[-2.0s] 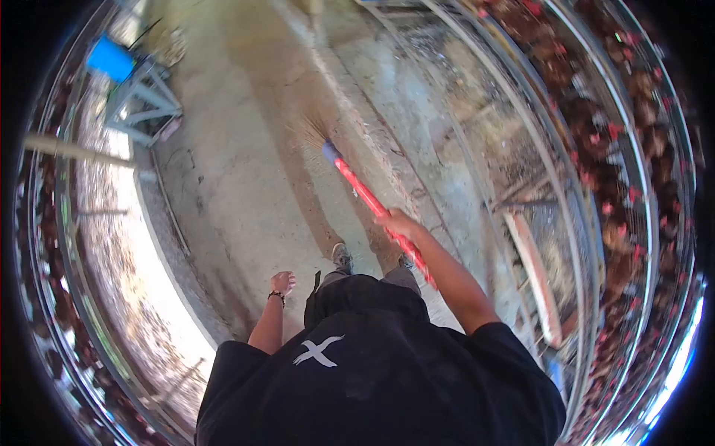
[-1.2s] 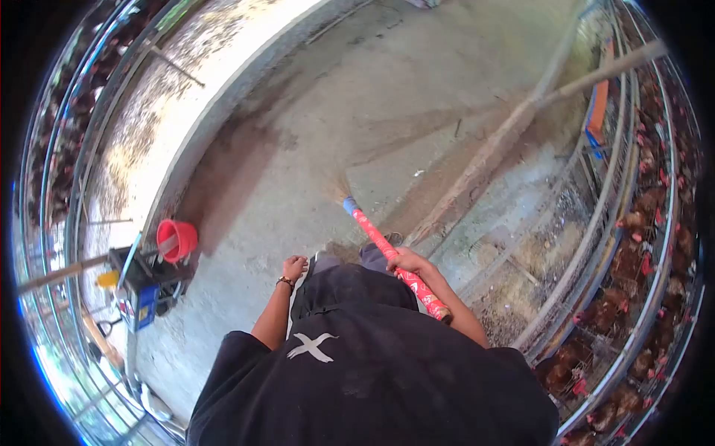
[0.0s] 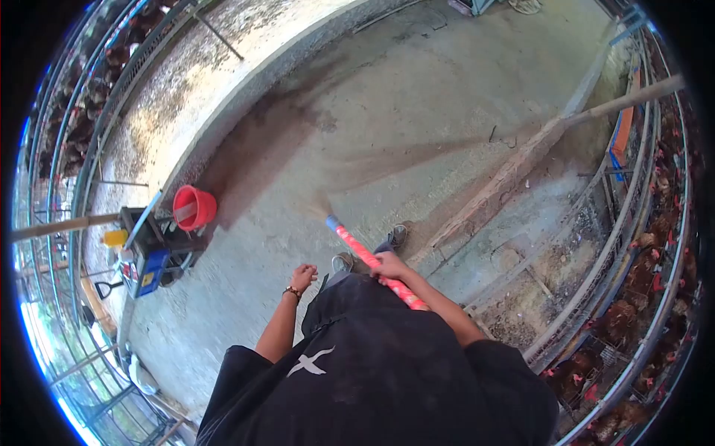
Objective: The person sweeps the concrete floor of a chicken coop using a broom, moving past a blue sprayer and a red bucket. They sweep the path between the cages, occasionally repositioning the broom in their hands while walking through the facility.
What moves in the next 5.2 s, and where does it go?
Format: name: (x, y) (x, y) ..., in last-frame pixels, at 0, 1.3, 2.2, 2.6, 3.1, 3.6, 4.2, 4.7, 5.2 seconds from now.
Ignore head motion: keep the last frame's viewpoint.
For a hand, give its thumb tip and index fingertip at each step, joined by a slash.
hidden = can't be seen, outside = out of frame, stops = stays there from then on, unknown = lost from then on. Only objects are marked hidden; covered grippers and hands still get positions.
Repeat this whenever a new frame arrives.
red-handled stick broom: (362, 252) (484, 122) (506, 74) (479, 61) (494, 20) (536, 47) (513, 17) (544, 11) (553, 13)
left hand: (314, 267)/(316, 268) (296, 126)/(299, 129) (375, 75)/(376, 79) (389, 44)/(390, 49) (385, 41)/(384, 46) (416, 3)/(416, 7) outside outside/(457, 1) outside
right hand: (372, 274)/(370, 266) (480, 129)/(478, 127) (501, 81)/(501, 81) (484, 70)/(482, 70) (496, 27)/(496, 29) (533, 45)/(535, 49) (516, 20)/(515, 23) (543, 13)/(543, 14) (553, 15)/(553, 16)

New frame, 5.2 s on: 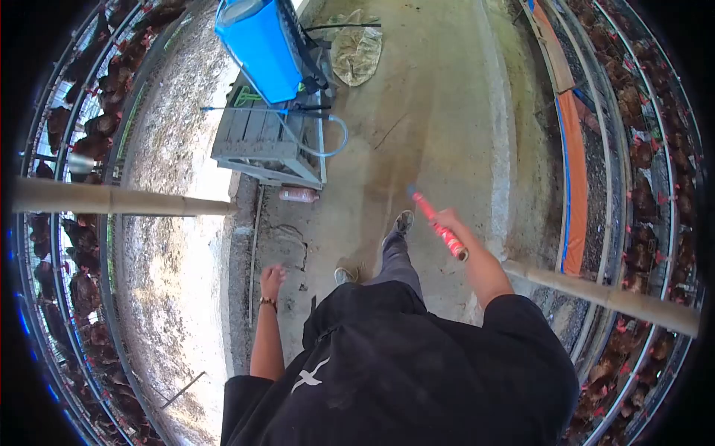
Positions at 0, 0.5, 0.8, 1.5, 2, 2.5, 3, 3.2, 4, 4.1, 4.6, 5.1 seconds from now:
red-handled stick broom: (430, 214) (418, 180) (457, 108) (423, 79) (478, 43) (479, 105) (410, 73) (429, 46) (412, 105) (417, 83) (399, 180) (414, 156)
left hand: (278, 266)/(281, 268) (336, 259)/(337, 262) (330, 223)/(331, 222) (329, 149)/(334, 154) (367, 89)/(364, 94) (400, 39)/(399, 41) (425, 23)/(423, 22) (431, 26)/(429, 25) (394, 35)/(394, 38) (405, 39)/(404, 42) (438, 53)/(435, 54) (444, 91)/(442, 93)
right hand: (432, 223)/(434, 225) (436, 190)/(432, 187) (458, 118)/(458, 121) (434, 84)/(432, 86) (474, 51)/(476, 51) (460, 103)/(462, 108) (394, 66)/(392, 71) (410, 55)/(415, 60) (401, 107)/(401, 114) (407, 88)/(408, 95) (379, 170)/(366, 176) (401, 158)/(393, 164)

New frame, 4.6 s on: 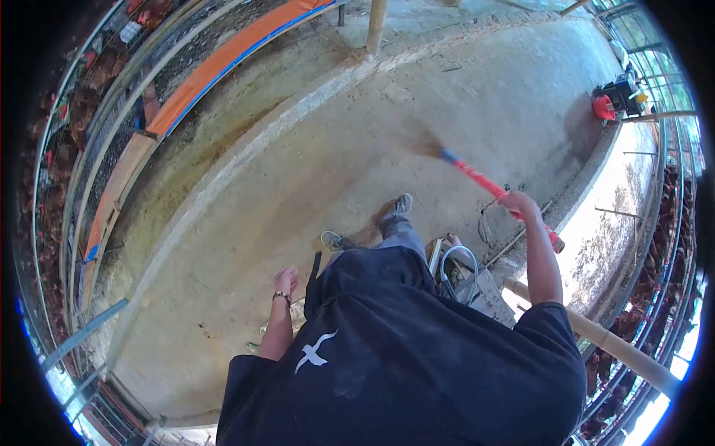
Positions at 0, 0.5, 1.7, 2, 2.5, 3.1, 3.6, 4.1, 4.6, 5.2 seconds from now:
red-handled stick broom: (485, 183) (427, 190) (512, 129) (573, 120) (517, 90) (567, 87) (575, 75) (567, 66) (592, 53) (572, 51)
left hand: (292, 267)/(293, 269) (339, 222)/(339, 221) (416, 129)/(414, 131) (440, 134)/(438, 137) (455, 101)/(451, 103) (484, 89)/(480, 93) (530, 71)/(527, 73) (523, 45)/(521, 46) (524, 38)/(523, 40) (557, 58)/(554, 60)
right hand: (499, 202)/(506, 208) (443, 198)/(446, 200) (528, 136)/(530, 144) (577, 130)/(576, 133) (535, 99)/(536, 103) (572, 95)/(571, 97) (587, 82)/(584, 84) (574, 72)/(573, 74) (601, 58)/(602, 61) (577, 55)/(575, 56)

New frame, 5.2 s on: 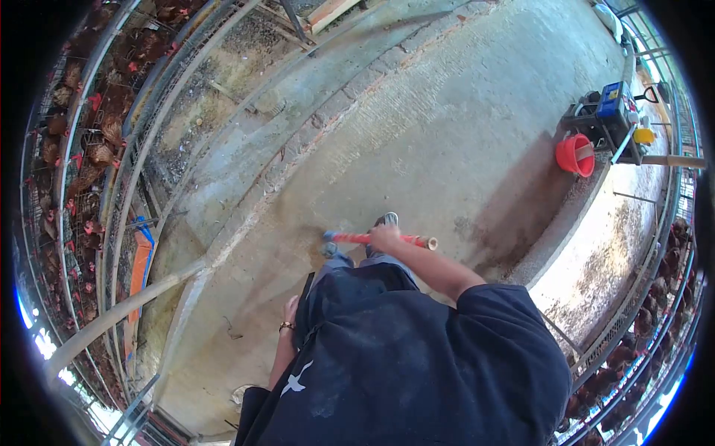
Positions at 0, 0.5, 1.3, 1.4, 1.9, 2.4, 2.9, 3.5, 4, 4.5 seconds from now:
red-handled stick broom: (362, 239) (480, 142) (407, 160) (437, 128) (339, 211) (352, 220) (264, 265) (284, 236) (223, 324) (240, 311)
left hand: (299, 297)/(301, 296) (315, 284)/(313, 281) (355, 297)/(356, 294) (361, 310)/(363, 306) (362, 343)/(361, 339) (338, 352)/(340, 347) (307, 359)/(309, 356) (289, 362)/(292, 360) (255, 374)/(256, 371) (240, 370)/(243, 368)
right hand: (379, 241)/(379, 237) (495, 147)/(504, 146) (444, 147)/(454, 142) (468, 116)/(481, 113) (359, 210)/(357, 201) (385, 220)/(397, 208) (278, 263)/(279, 253) (298, 238)/(308, 233) (230, 326)/(236, 318) (248, 321)/(254, 326)

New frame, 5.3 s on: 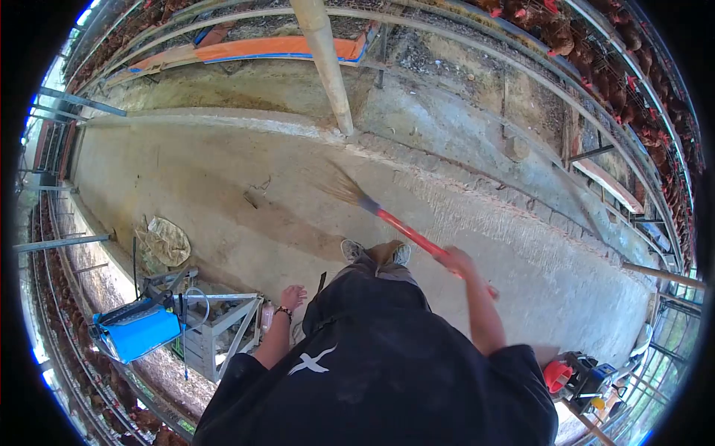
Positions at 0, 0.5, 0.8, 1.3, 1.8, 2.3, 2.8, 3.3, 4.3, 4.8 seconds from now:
red-handled stick broom: (403, 229) (505, 278) (367, 235) (420, 308) (255, 255) (349, 358) (226, 285) (285, 301) (216, 245) (237, 206)
left hand: (298, 287)/(302, 287) (318, 308)/(317, 305) (299, 283)/(301, 282) (246, 267)/(249, 269) (250, 278)/(250, 280) (247, 307)/(248, 310) (242, 302)/(244, 304) (232, 276)/(237, 277) (239, 247)/(237, 239) (270, 215)/(272, 212)
right hand: (436, 257)/(446, 262) (508, 289)/(509, 293) (389, 257)/(398, 258) (411, 331)/(409, 341) (265, 290)/(269, 288) (333, 366)/(335, 368) (239, 316)/(241, 312) (272, 312)/(275, 311) (190, 256)/(193, 256) (187, 219)/(188, 219)

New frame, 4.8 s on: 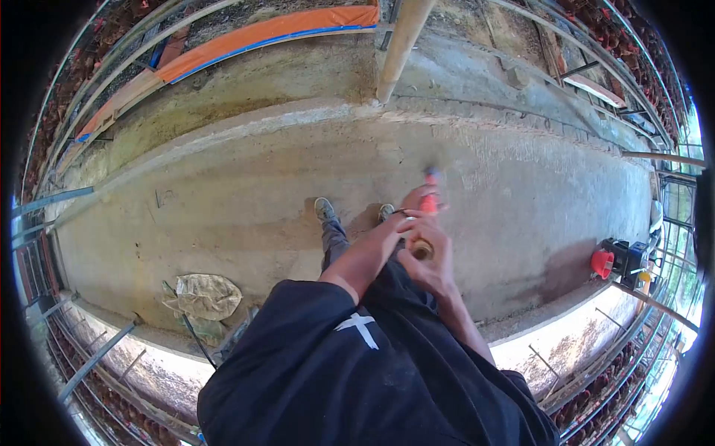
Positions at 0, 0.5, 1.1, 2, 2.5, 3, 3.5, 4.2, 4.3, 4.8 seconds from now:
red-handled stick broom: (429, 206) (306, 199) (319, 191) (369, 177) (462, 149) (281, 148) (375, 103) (341, 106) (358, 99) (245, 153)
left hand: (439, 203)/(433, 201) (331, 207)/(324, 206) (336, 204)/(334, 197) (371, 188)/(366, 184) (460, 173)/(455, 167) (305, 164)/(304, 160) (392, 138)/(389, 130) (366, 139)/(366, 134) (386, 136)/(383, 129) (274, 168)/(276, 167)
right hand: (409, 250)/(416, 250) (379, 203)/(384, 202) (353, 207)/(356, 208) (400, 194)/(397, 182) (502, 154)/(502, 146) (335, 142)/(334, 142) (369, 93)/(361, 109) (374, 69)/(366, 85) (355, 65)/(347, 85) (316, 145)/(316, 153)

